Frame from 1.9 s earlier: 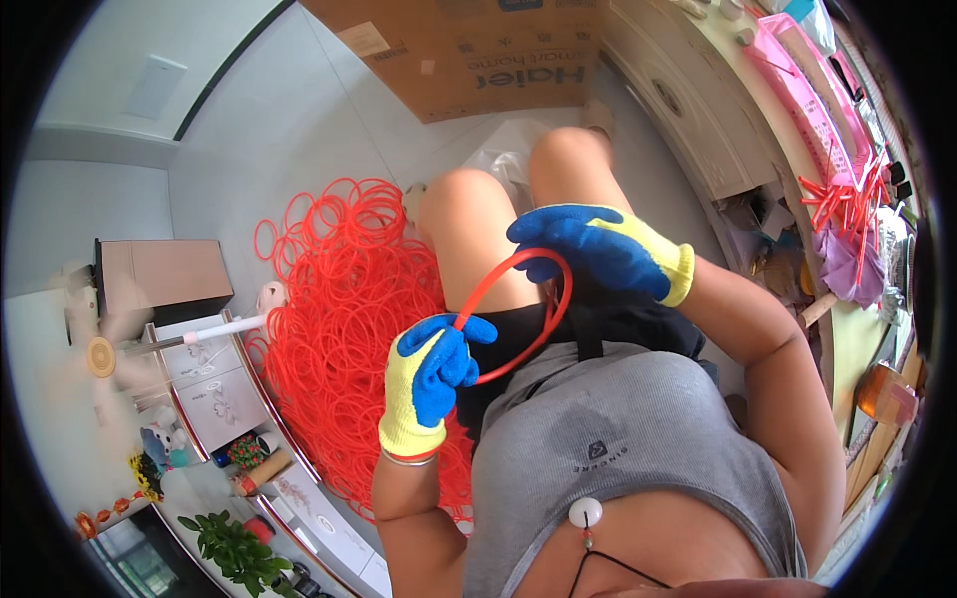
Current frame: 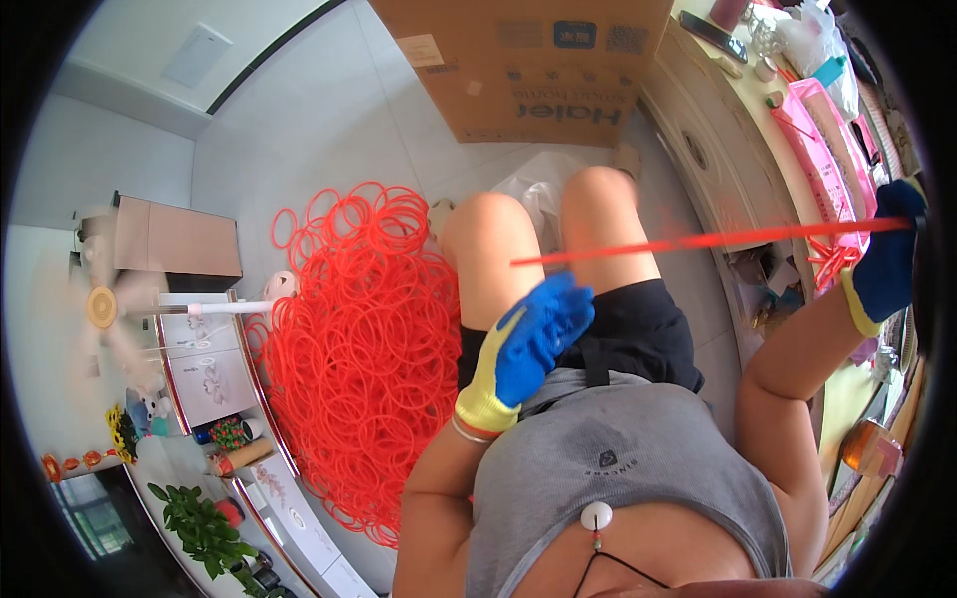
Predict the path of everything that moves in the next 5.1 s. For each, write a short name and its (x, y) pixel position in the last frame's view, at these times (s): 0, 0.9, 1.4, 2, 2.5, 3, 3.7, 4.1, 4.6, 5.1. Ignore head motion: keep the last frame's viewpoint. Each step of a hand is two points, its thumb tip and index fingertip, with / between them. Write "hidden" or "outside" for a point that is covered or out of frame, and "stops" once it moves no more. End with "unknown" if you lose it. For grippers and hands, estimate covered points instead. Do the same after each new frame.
red plastic tube: (718, 239) (584, 328) (563, 327) (561, 334) (560, 343) (497, 315) hidden hidden hidden hidden
white plastic bag: (535, 191) (535, 191) (535, 191) (535, 191) (535, 191) (535, 191) (536, 206) (537, 217) (539, 174) (528, 181)
blue string: hidden hidden hidden hidden hidden hidden hidden (494, 225) (476, 168) (465, 153)
blue and yellow work glove: (890, 262) (723, 310) (649, 378) (642, 376) (640, 378) (636, 305) (578, 201) (589, 128) (629, 79) (646, 108)
blue and yellow work glove: (526, 347) (447, 416) (488, 417) (502, 418) (500, 423) (433, 424) (359, 427) (363, 414) (455, 231) (447, 225)
left hand: (530, 301)/(568, 283) (489, 443)/(497, 428) (548, 407)/(554, 394) (555, 402)/(559, 386) (554, 410)/(556, 394) (476, 393)/(471, 371) (380, 388)/(367, 370) (382, 370)/(363, 349) (502, 199)/(435, 166) (472, 191)/(431, 157)

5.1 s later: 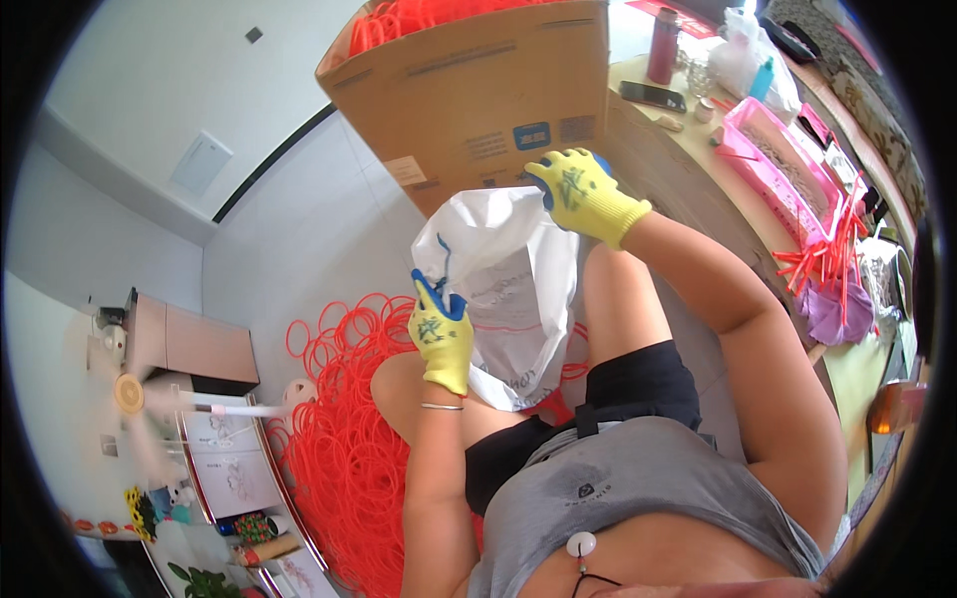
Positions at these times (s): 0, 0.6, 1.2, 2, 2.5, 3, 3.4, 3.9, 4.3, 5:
white plastic bag: (501, 284) (481, 302) (485, 310) (467, 313) (478, 315) (476, 315) (466, 296) (470, 298) (490, 309) (482, 314)
blue string: (446, 269) (455, 300) (461, 298) (460, 296) (469, 288) (476, 286) (489, 314) (521, 298) (515, 302) (523, 335)
blue and yellow work glove: (586, 196) (532, 259) (531, 260) (520, 281) (513, 260) (524, 282) (526, 307) (605, 280) (564, 340) (538, 297)
blue and yellow work glove: (441, 332) (450, 354) (458, 359) (465, 356) (467, 352) (464, 351) (469, 350) (472, 346) (476, 351) (480, 359)
left hand: (458, 299)/(419, 275) (463, 314)/(439, 313) (473, 324)/(462, 317) (477, 319)/(467, 321) (478, 315)/(462, 314) (478, 312)/(468, 312) (484, 318)/(473, 314) (492, 313)/(476, 316) (498, 318)/(492, 324) (499, 325)/(479, 317)
right hand: (541, 197)/(520, 174) (493, 276)/(488, 277) (499, 285)/(492, 279) (490, 296)/(461, 286) (484, 268)/(457, 257) (489, 283)/(469, 275) (493, 317)/(486, 312) (578, 234)/(594, 258) (543, 370)/(529, 360) (504, 288)/(483, 288)

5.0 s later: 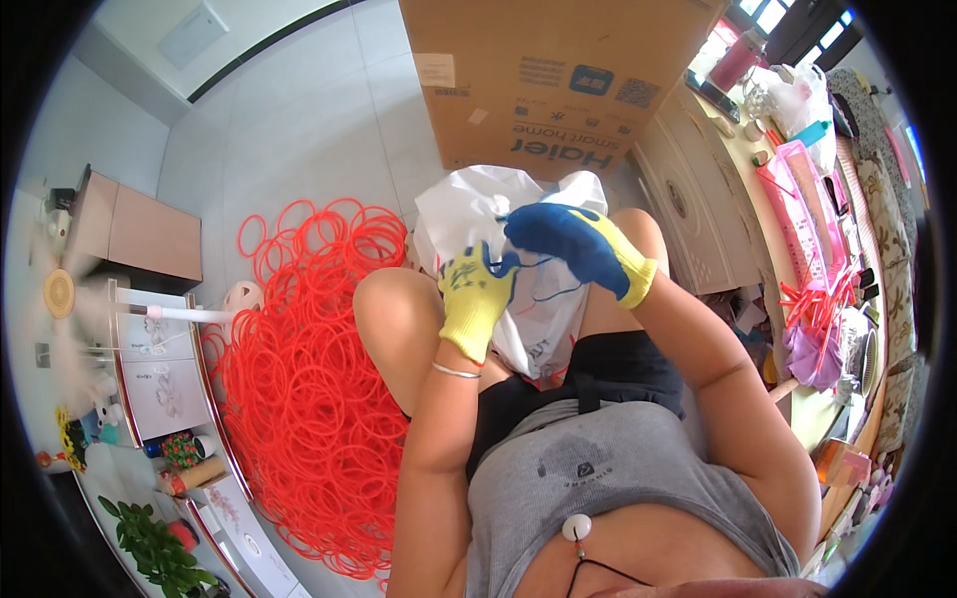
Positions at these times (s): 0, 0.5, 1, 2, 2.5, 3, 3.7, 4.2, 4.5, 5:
white plastic bag: (511, 247) (530, 207) (523, 206) (512, 181) stops
blue string: (535, 281) (531, 187) (487, 176) (513, 180) stops
blue and yellow work glove: (583, 247) (615, 290) (656, 339) (790, 335) (634, 337) (636, 344) (640, 348) (611, 342) (635, 350) (627, 299)
blue and yellow work glove: (476, 296) (487, 283) (478, 281) (571, 305) (532, 284) (525, 282) (519, 276) (512, 275) (513, 279) (515, 266)
left hand: (508, 263)/(484, 248) (508, 220)/(511, 225) (500, 233)/(502, 252) (622, 274)/(606, 215) (564, 254)/(569, 247) (561, 235)/(544, 262) (546, 223)/(546, 242) (539, 223)/(539, 244) (545, 225)/(545, 249) (538, 213)/(548, 243)
right hand: (549, 225)/(519, 218) (565, 237)/(511, 235) (583, 311)/(556, 291) (665, 281)/(631, 258) (591, 273)/(548, 266) (590, 290)/(557, 275) (576, 298)/(543, 288) (551, 331)/(535, 316) (596, 369)/(588, 322) (730, 294)/(695, 267)

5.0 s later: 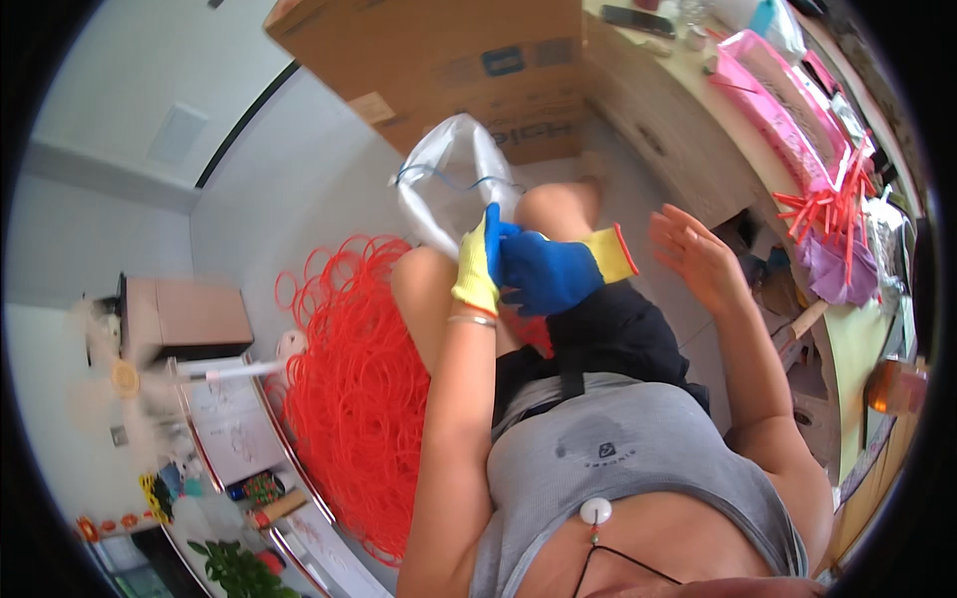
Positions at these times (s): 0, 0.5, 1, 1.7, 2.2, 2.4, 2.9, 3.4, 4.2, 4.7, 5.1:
blue and yellow work glove: (561, 269) (586, 258) (586, 258) (586, 258) (586, 258) (586, 258) (586, 258) (586, 258) (586, 258) (641, 262) (660, 205)
blue and yellow work glove: (481, 262) (475, 277) (508, 306) (570, 285) (576, 277) (637, 212) (717, 223) (556, 259) (556, 251) (562, 276) (579, 237)
left hand: (485, 208)/(510, 231) (473, 240)/(482, 220) (502, 263)/(528, 252) (554, 233)/(586, 210) (548, 268)/(594, 255) (459, 338)/(505, 327) (400, 341)/(490, 341) (391, 344)/(499, 356) (457, 318)/(521, 301) (545, 277)/(535, 264) (554, 234)/(554, 218)
right hand: (691, 229)/(652, 211) (689, 194)/(604, 193) (707, 218)/(644, 239) (559, 186)/(561, 198) (605, 162)/(611, 188) (685, 142)/(674, 164) (645, 112)/(652, 164) (548, 184)/(562, 175) (606, 227)/(604, 221) (599, 263)/(588, 259) (627, 234)/(608, 222)

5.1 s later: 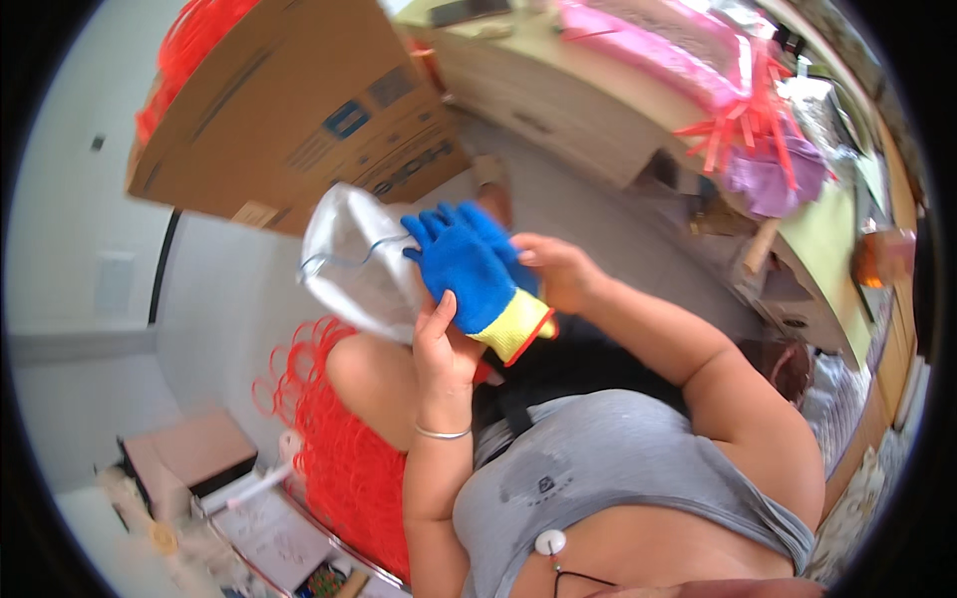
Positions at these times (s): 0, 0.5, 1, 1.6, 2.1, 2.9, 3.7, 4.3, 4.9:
white plastic bag: (359, 262) (359, 262) (359, 262) (359, 262) (359, 262) (402, 262) (410, 275) (379, 291) (390, 286)
blue string: (353, 262) (353, 262) (353, 262) (353, 262) (353, 262) (353, 262) (379, 245) (362, 258) (359, 260)
blue and yellow work glove: (505, 257) (642, 242) (690, 266) (689, 208) (669, 217) hidden hidden hidden hidden
blue and yellow work glove: (471, 281) (631, 235) (687, 261) (689, 207) (669, 217) hidden hidden hidden hidden
left hand: (444, 292)/(445, 266) (474, 318)/(472, 309) (414, 350)/(414, 344) (424, 367)/(419, 359) (399, 361)/(390, 348) (375, 302)/(364, 296) (379, 278)/(352, 273) (359, 279)/(347, 263) (365, 278)/(351, 262)
right hand: (520, 257)/(497, 250) (643, 241)/(645, 228) (690, 274)/(699, 265) (703, 208)/(712, 199) (675, 219)/(684, 214) (473, 219)/(460, 216) (368, 241)/(365, 241) (360, 249)/(342, 233) (361, 245)/(360, 247)

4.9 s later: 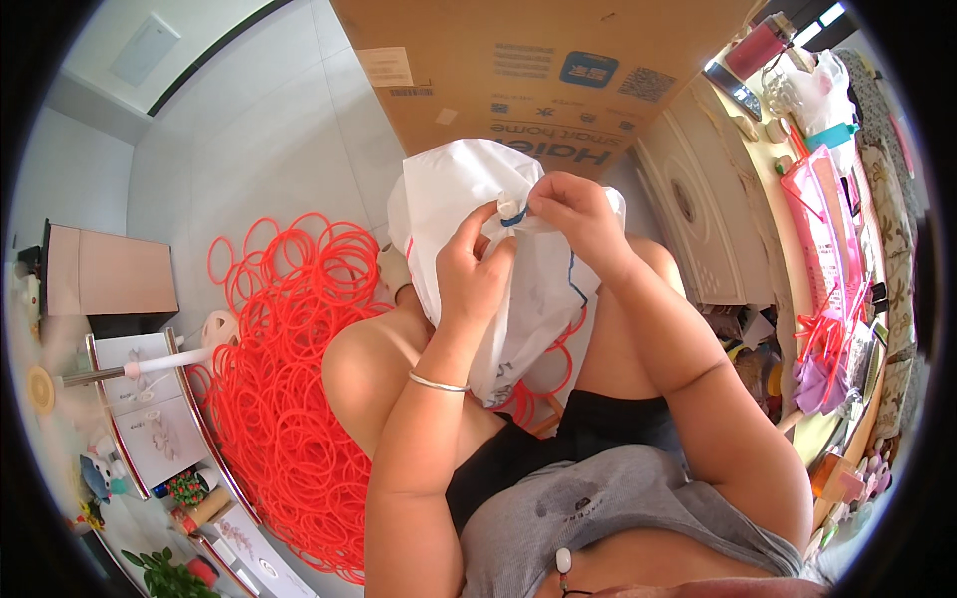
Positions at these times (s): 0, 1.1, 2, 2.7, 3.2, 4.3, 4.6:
blue string: (517, 218) (510, 226) (521, 232) (514, 234) (514, 234) (536, 203) (502, 210)
left hand: (510, 243)/(496, 209) (495, 234)/(497, 230) (496, 237)/(494, 233) (469, 228)/(474, 235) (493, 242)/(480, 240) (500, 256)/(494, 190) (495, 252)/(484, 190)
right hand: (535, 205)/(530, 206) (520, 216)/(514, 221) (517, 221)/(505, 206) (517, 224)/(502, 206) (516, 223)/(503, 204) (542, 201)/(536, 194) (523, 222)/(519, 217)

